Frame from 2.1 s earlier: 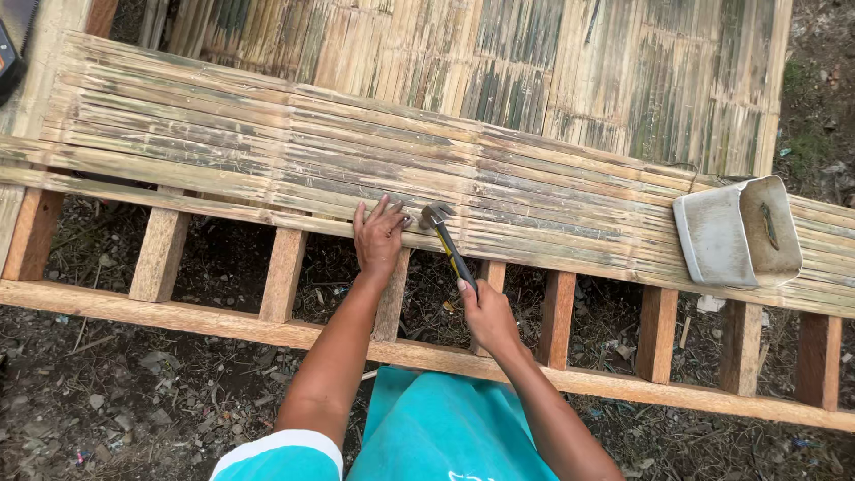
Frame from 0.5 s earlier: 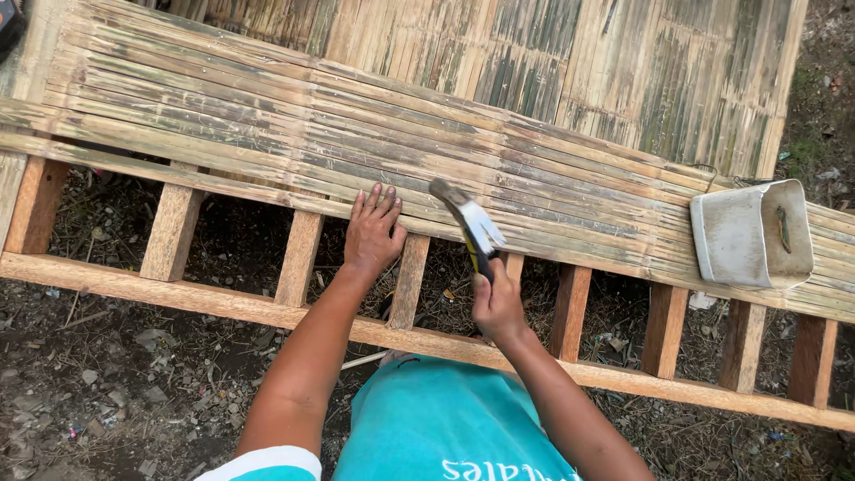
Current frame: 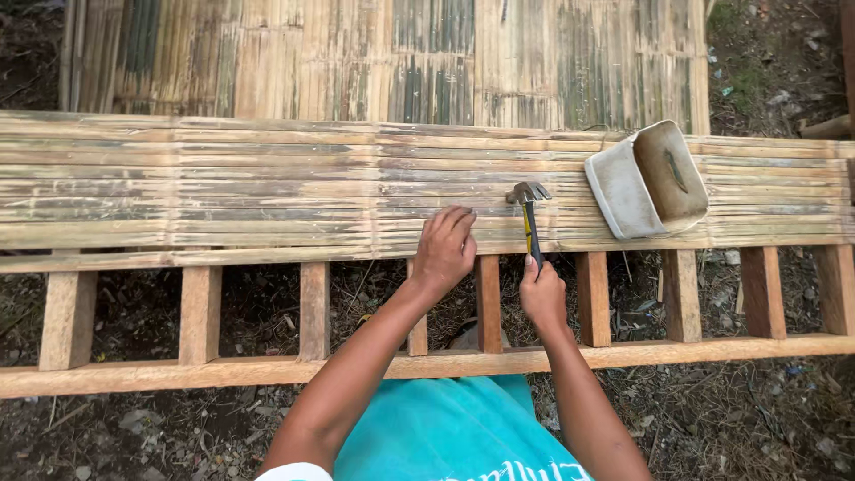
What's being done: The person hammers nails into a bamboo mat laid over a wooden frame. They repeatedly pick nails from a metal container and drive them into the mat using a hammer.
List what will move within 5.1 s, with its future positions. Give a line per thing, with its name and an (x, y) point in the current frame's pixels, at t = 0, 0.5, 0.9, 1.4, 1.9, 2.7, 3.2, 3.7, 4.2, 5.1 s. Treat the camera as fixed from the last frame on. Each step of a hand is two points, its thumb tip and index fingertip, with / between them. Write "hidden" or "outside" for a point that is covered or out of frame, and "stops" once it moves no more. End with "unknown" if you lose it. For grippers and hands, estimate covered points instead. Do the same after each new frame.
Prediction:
claw hammer with black and yellow handle: (530, 227) (555, 213) (566, 255) (529, 280) (523, 276) (558, 329) (536, 279) (537, 246) (546, 254) (446, 272)
left hand: (469, 233)/(472, 214) (639, 203)/(633, 202) (643, 190)/(649, 185) (482, 247)/(487, 242) (485, 243)/(492, 242) (478, 260)/(479, 206) (477, 261)/(480, 208) (642, 219)/(640, 218) (674, 201)/(669, 201) (397, 251)/(397, 246)
right hand: (530, 257)/(533, 272) (559, 270)/(566, 257) (567, 274)/(567, 288) (535, 309)/(537, 324) (525, 307)/(529, 321) (548, 342)/(541, 333) (536, 308)/(540, 322) (549, 301)/(550, 300) (547, 307)/(547, 298) (446, 303)/(458, 317)

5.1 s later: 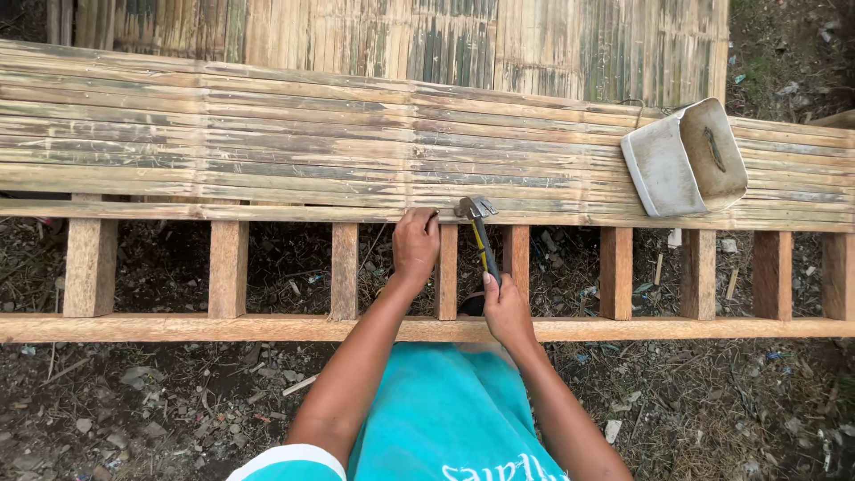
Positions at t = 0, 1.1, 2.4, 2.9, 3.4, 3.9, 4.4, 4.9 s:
claw hammer with black and yellow handle: (484, 244) (523, 296) (541, 230) (536, 208) (547, 239) (532, 243) (429, 239) (417, 232)
white rectangular nail container: (685, 159) (685, 159) (685, 159) (685, 159) (573, 180) (600, 140) stops
left hand: (433, 221)/(432, 216) (414, 214)/(429, 181) (481, 216)/(484, 180) (661, 193)/(659, 187) (562, 195)/(559, 186) (596, 145)/(595, 136) (370, 216)/(367, 205) (363, 204)/(368, 203)
right hand: (484, 274)/(491, 289) (506, 311)/(504, 313) (539, 257)/(542, 273) (538, 271)/(542, 263) (553, 258)/(553, 269) (537, 257)/(543, 269) (439, 276)/(455, 289) (412, 287)/(419, 300)

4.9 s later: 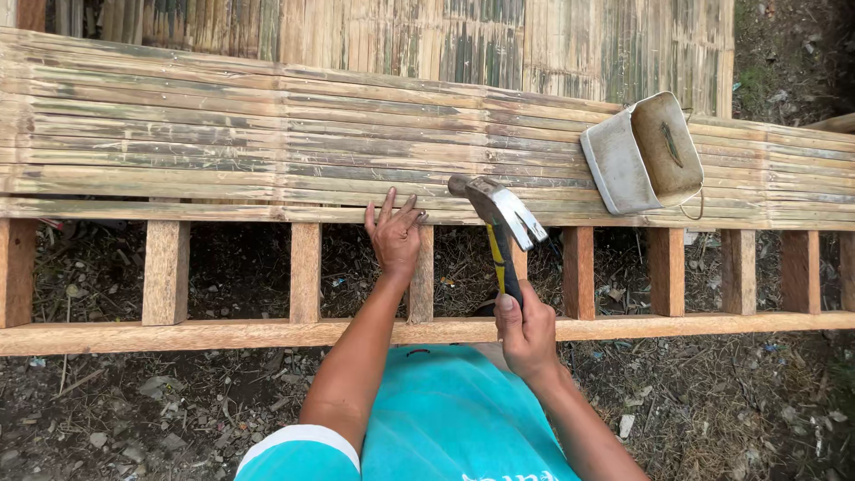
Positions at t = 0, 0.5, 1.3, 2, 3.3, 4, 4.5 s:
claw hammer with black and yellow handle: (501, 247) (465, 244) (451, 228) (491, 269) (523, 249) (527, 234) (413, 231)
white rectangular nail container: (643, 154) (643, 154) (643, 154) (643, 154) (500, 171) (576, 162) (576, 162)
long narrow bamboo slat: (514, 218) (514, 218) (500, 212) (512, 219) (462, 226) stops
left hand: (418, 217)/(424, 217) (349, 219)/(342, 219) (315, 184)/(344, 201) (315, 182)/(337, 193) (517, 200)/(513, 194) (624, 173)/(615, 171) (355, 194)/(355, 189)
right hand: (504, 299)/(501, 310) (482, 282)/(492, 292) (464, 254)/(480, 263) (486, 286)/(474, 280) (537, 265)/(540, 275) (549, 263)/(549, 264) (422, 265)/(432, 279)

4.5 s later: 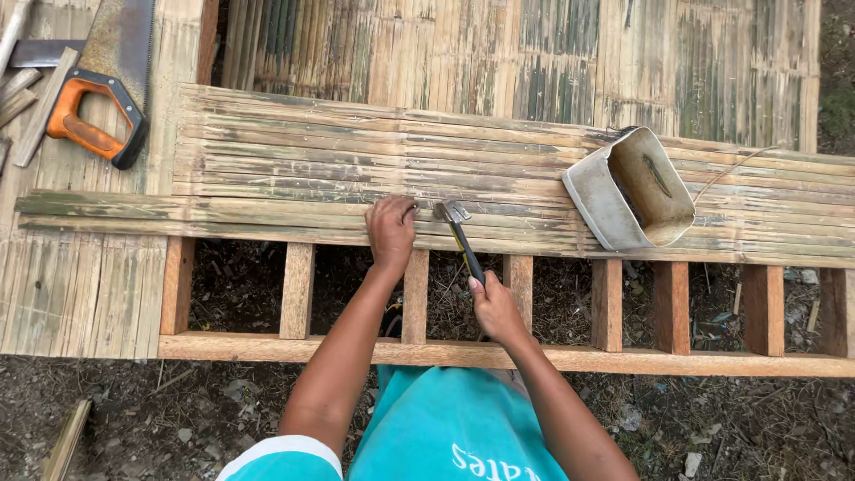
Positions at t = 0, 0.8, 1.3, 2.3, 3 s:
claw hammer with black and yellow handle: (464, 246) (487, 262) (443, 245) (473, 238) (478, 259)
left hand: (413, 211)/(414, 207) (395, 210)/(392, 194) (365, 210)/(387, 185) (594, 208)/(594, 211) (519, 199)/(521, 190)
right hand: (470, 277)/(480, 290) (451, 291)/(451, 291) (436, 272)/(446, 278) (477, 286)/(485, 267) (479, 273)/(487, 293)

